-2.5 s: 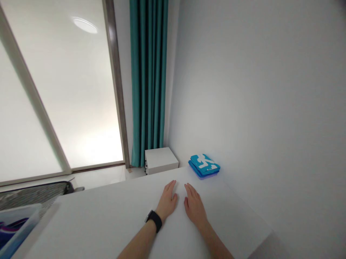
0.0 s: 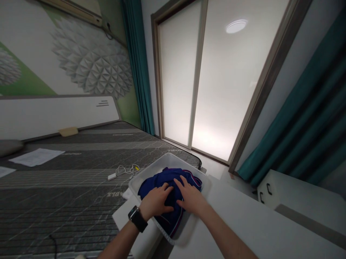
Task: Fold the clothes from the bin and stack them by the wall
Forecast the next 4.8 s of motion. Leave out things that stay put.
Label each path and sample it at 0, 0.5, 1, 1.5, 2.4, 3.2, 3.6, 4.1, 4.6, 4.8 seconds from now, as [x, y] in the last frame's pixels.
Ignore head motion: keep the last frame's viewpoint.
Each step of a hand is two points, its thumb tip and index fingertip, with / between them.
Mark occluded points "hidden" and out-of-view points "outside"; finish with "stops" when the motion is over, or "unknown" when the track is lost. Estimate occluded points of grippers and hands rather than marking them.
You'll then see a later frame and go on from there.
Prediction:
navy blue polo shirt: [170, 193] [173, 198] [181, 196] [205, 208] outside outside outside outside outside outside
left hand: [171, 209]/[175, 189] [172, 200]/[177, 187] [175, 178]/[177, 178] [205, 170]/[209, 164] [279, 236]/[291, 226] outside/[261, 246] outside [262, 256]/[264, 231] outside/[289, 239] outside/[305, 254]
right hand: [180, 202]/[174, 180] [185, 186]/[180, 185] [202, 183]/[193, 175] [232, 195]/[226, 178] outside/[333, 233] outside outside outside outside outside

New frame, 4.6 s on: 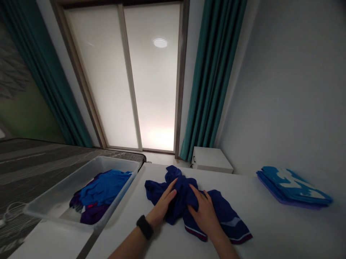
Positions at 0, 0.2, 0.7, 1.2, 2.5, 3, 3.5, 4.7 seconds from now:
navy blue polo shirt: [187, 200] [187, 200] [186, 192] [187, 196] [178, 194] [181, 196] [181, 199] [203, 172]
left hand: [176, 190]/[178, 179] [183, 211]/[181, 181] [194, 233]/[202, 208] [160, 189]/[166, 191] [170, 192]/[175, 191] [176, 196]/[178, 200] [170, 198]/[169, 196] [180, 159]/[179, 162]
right hand: [191, 204]/[188, 185] [194, 199]/[192, 188] [210, 189]/[196, 185] [216, 185]/[210, 182] [203, 199]/[199, 194] [206, 196]/[201, 191] [206, 199]/[204, 186] [235, 162]/[231, 153]

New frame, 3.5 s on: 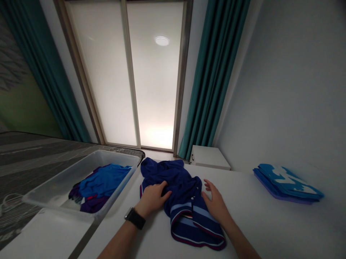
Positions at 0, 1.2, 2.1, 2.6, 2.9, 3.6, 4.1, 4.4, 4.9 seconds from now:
navy blue polo shirt: [180, 191] [203, 165] [186, 200] [198, 209] [193, 210] [188, 211] [186, 207] [187, 206] [188, 209]
left hand: [170, 191]/[168, 189] [180, 152]/[179, 155] [166, 178]/[163, 170] [171, 168]/[174, 167] [148, 190]/[148, 188] [162, 194]/[169, 191] [166, 177]/[164, 180] [181, 176]/[182, 174] [184, 177]/[185, 173]
right hand: [204, 192]/[202, 180] [233, 156]/[229, 148] [203, 194]/[202, 183] [213, 210]/[216, 203] [219, 198]/[216, 194] [200, 204]/[196, 191] [206, 196]/[201, 197] [206, 198]/[200, 198] [208, 179]/[206, 174]

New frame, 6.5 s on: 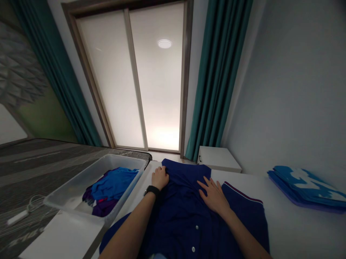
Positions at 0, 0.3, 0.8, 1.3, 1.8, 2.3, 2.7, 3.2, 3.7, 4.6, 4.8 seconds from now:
navy blue polo shirt: [185, 214] [186, 213] [186, 212] [189, 214] [192, 216] [196, 215] [200, 213] [200, 214] [201, 213] [195, 214] [194, 214]
left hand: [165, 174]/[165, 169] [164, 172]/[166, 166] [164, 175]/[169, 171] [176, 179]/[178, 169] [177, 183]/[177, 175] [204, 176]/[205, 177] [207, 181]/[205, 173] [204, 185]/[209, 177] [208, 182]/[209, 181] [199, 182]/[199, 171] [178, 181]/[178, 172]
right hand: [200, 190]/[198, 182] [206, 184]/[202, 177] [212, 185]/[211, 174] [207, 192]/[203, 177] [224, 189]/[221, 181] [222, 192]/[216, 185] [236, 186]/[228, 182] [230, 191]/[225, 189] [227, 190]/[230, 203] [226, 193]/[223, 188] [226, 191]/[225, 188]

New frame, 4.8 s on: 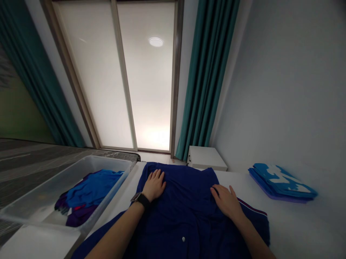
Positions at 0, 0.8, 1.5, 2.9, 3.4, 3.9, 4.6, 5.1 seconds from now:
navy blue polo shirt: [181, 214] [174, 213] [173, 205] [168, 197] [167, 197] [171, 200] [170, 200] [174, 202]
left hand: [166, 182]/[166, 172] [156, 180]/[153, 172] [148, 170]/[148, 170] [148, 169]/[149, 172] [154, 173]/[153, 174] [149, 172]/[151, 173] [143, 172]/[146, 173] [156, 171]/[159, 168]
right hand: [212, 190]/[211, 187] [175, 188]/[178, 177] [176, 180]/[175, 179] [155, 164]/[155, 167] [160, 157]/[159, 161] [162, 178]/[158, 171] [164, 193]/[162, 182] [188, 183]/[183, 178]

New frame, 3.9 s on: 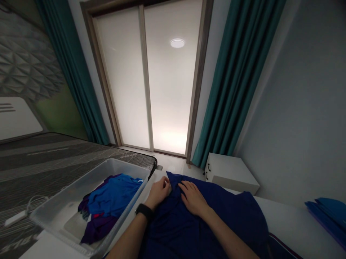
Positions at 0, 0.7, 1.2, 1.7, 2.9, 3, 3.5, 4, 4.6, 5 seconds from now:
navy blue polo shirt: [194, 226] [192, 226] [199, 231] [208, 236] [207, 245] [207, 246] [218, 247] [214, 247] [207, 240] [210, 248]
left hand: [168, 183]/[170, 185] [162, 183]/[165, 184] [176, 186]/[179, 182] [187, 194]/[187, 184] [198, 194]/[197, 183] [198, 193]/[197, 181] [202, 216]/[202, 202] [196, 206]/[198, 196] [184, 212]/[184, 197] [174, 203]/[177, 190]
right hand: [183, 193]/[178, 184] [186, 217]/[183, 200] [216, 209]/[209, 198] [239, 207]/[238, 197] [222, 244]/[221, 223] [222, 245]/[222, 222] [226, 213]/[222, 198] [227, 241]/[224, 218] [222, 244]/[221, 220] [223, 252]/[223, 229]

